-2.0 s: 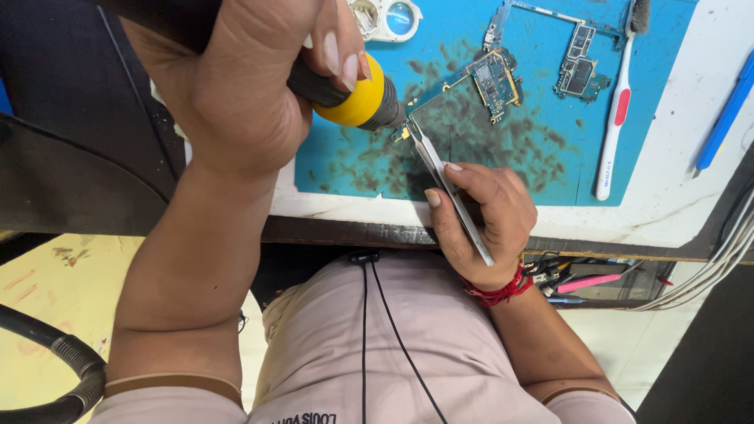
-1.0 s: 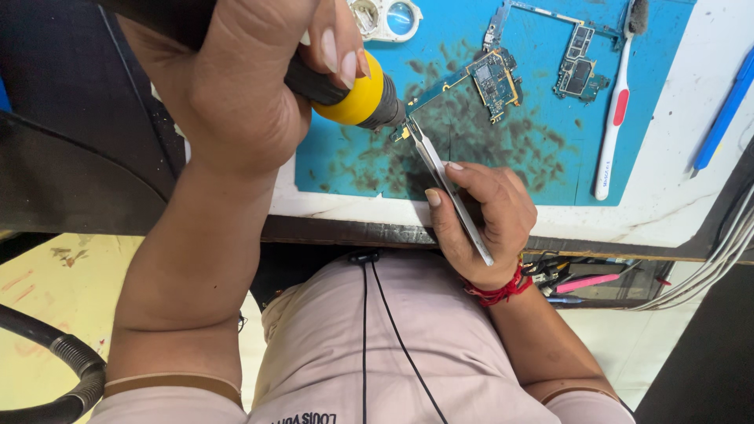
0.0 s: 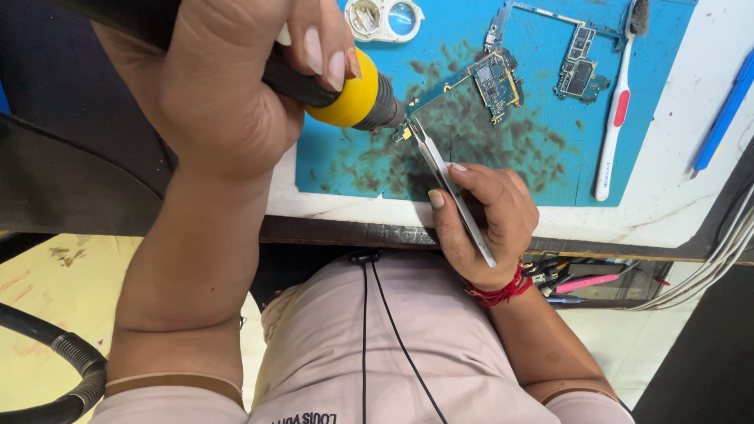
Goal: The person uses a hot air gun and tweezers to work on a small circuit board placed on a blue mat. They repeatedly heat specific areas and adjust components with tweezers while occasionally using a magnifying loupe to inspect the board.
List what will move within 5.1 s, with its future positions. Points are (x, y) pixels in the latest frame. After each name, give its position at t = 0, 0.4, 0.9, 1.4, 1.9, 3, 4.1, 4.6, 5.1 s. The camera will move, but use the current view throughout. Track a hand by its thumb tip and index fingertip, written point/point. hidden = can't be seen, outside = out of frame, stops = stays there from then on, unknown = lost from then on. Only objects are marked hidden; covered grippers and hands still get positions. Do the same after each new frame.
black and yellow hot air gun: (290, 77) (292, 80) (291, 82) (291, 83) (280, 84) (282, 94) outside stops
metal tweezers: (452, 190) (451, 188) (451, 189) (451, 192) (456, 191) (453, 190) (454, 188) (457, 189) (468, 184)
left hand: outside/(279, 30) outside/(283, 36) outside/(280, 36) outside/(284, 38) outside/(274, 38) outside/(276, 50) outside/(24, 153) (106, 278)/(164, 240) (374, 41)/outside
right hand: (437, 189)/(457, 171) (435, 188)/(456, 171) (436, 189)/(456, 172) (438, 188)/(455, 172) (444, 186)/(463, 171) (443, 187)/(461, 172) (442, 184)/(460, 170) (444, 185)/(462, 170) (456, 181)/(476, 166)

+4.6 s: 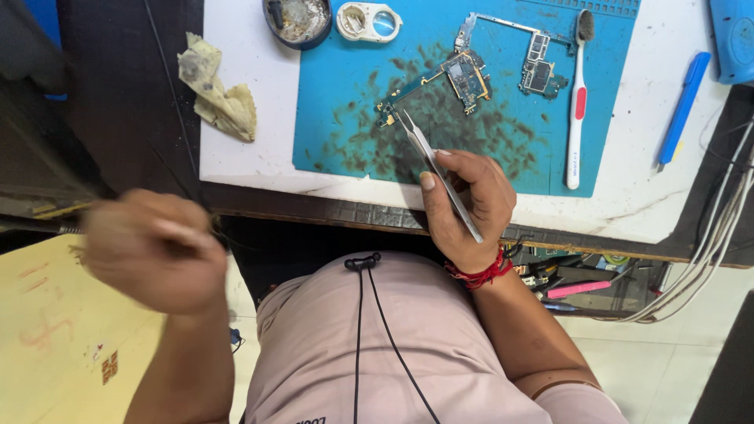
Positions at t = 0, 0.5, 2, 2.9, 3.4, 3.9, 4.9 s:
white magnifying loupe: (369, 22) (369, 22) (378, 117) (377, 119) (376, 121) (376, 122) (376, 128)
left hand: (129, 233)/(179, 211) (366, 50)/outside (379, 150)/(366, 107) stops

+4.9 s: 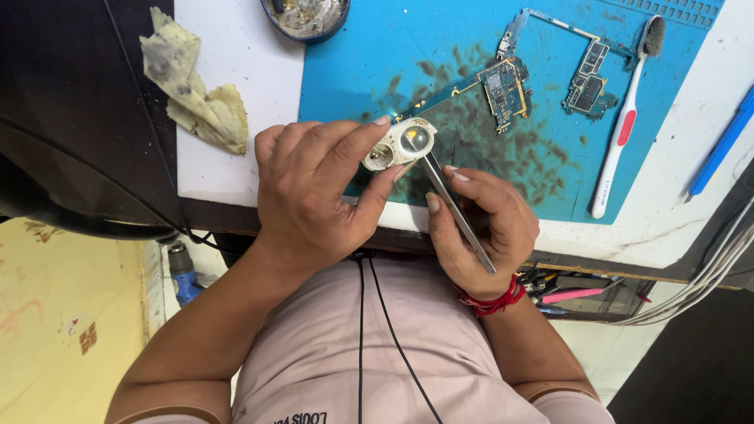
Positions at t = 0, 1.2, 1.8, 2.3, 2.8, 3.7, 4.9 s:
metal tweezers: (455, 206) (432, 218) (432, 224) (431, 230) (433, 237) (477, 217) (461, 220)
white magnifying loupe: (398, 145) (342, 110) (341, 107) (341, 104) (341, 103) (349, 104) (349, 104)
left hand: (398, 167)/(383, 121) (347, 136)/(317, 86) (347, 132)/(316, 82) (347, 129)/(318, 81) (349, 129)/(313, 71) (412, 216)/(406, 170) (406, 208)/(389, 181)
right hand: (436, 195)/(458, 179) (419, 225)/(420, 211) (425, 228)/(417, 216) (425, 245)/(407, 231) (436, 258)/(409, 237) (470, 208)/(477, 195) (451, 213)/(463, 203)

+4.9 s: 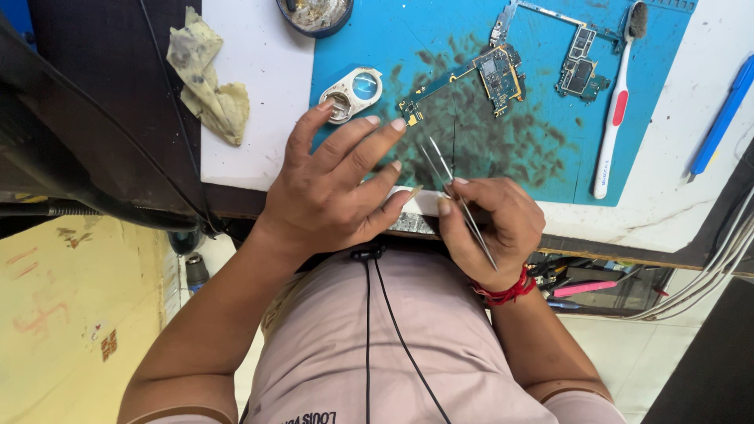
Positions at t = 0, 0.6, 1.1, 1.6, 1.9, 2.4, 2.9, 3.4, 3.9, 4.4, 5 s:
metal tweezers: (459, 201) (454, 205) (453, 206) (453, 206) (448, 210) (447, 209) (448, 205) (491, 153) (503, 85) (459, 199) (462, 212)
white magnifying loupe: (351, 95) (351, 95) (351, 95) (351, 95) (351, 95) (351, 95) (347, 84) (345, 95) (348, 101) (388, 171) (392, 167)
circuit board with long narrow arm: (483, 71) (483, 71) (483, 71) (483, 71) (483, 71) (483, 71) (483, 71) (483, 71) (460, 88) (488, 75) (488, 75)
left hand: (407, 193)/(390, 168) (400, 187)/(391, 162) (397, 186)/(390, 161) (397, 186)/(391, 163) (397, 186)/(391, 163) (391, 183)/(388, 166) (360, 115)/(320, 70) (359, 117)/(322, 67) (357, 122)/(325, 79) (387, 189)/(379, 149) (392, 184)/(384, 146)
right hand: (450, 197)/(460, 184) (441, 199)/(453, 189) (438, 200)/(451, 189) (437, 201)/(451, 190) (431, 204)/(443, 191) (432, 203)/(444, 192) (433, 201)/(443, 189) (464, 165)/(472, 138) (468, 112)/(481, 77) (446, 198)/(457, 180) (439, 194)/(449, 183)

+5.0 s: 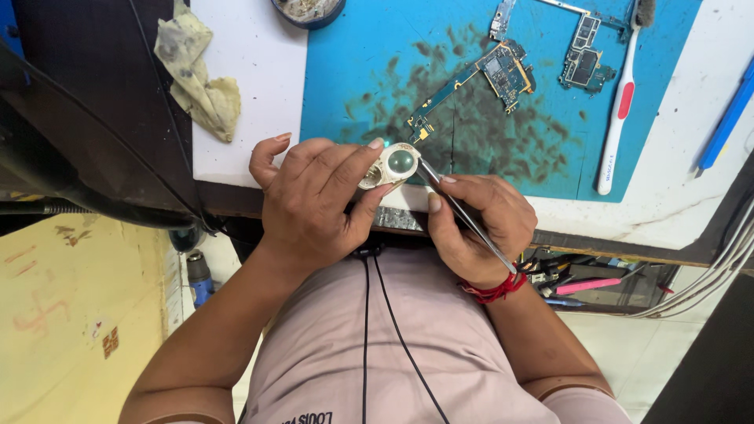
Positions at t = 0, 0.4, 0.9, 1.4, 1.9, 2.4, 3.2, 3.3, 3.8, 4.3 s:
metal tweezers: (459, 212) (456, 211) (457, 209) (456, 210) (455, 210) (453, 196) (475, 194) stops
white magnifying loupe: (388, 166) (386, 166) (386, 165) (385, 166) (386, 166) (373, 154) (357, 128) hidden hidden hidden
left hand: (388, 183)/(378, 144) (389, 182)/(376, 142) (388, 182)/(377, 142) (389, 182)/(376, 142) (388, 182)/(375, 142) (376, 172)/(358, 130) (393, 181)/(388, 149) (401, 177)/(393, 153) (398, 167)/(401, 142) (397, 164)/(399, 142)
right hand: (436, 193)/(446, 182) (432, 193)/(442, 184) (432, 193)/(442, 182) (431, 194)/(441, 182) (431, 194)/(441, 182) (435, 187)/(448, 175) (453, 175)/(469, 163) stops

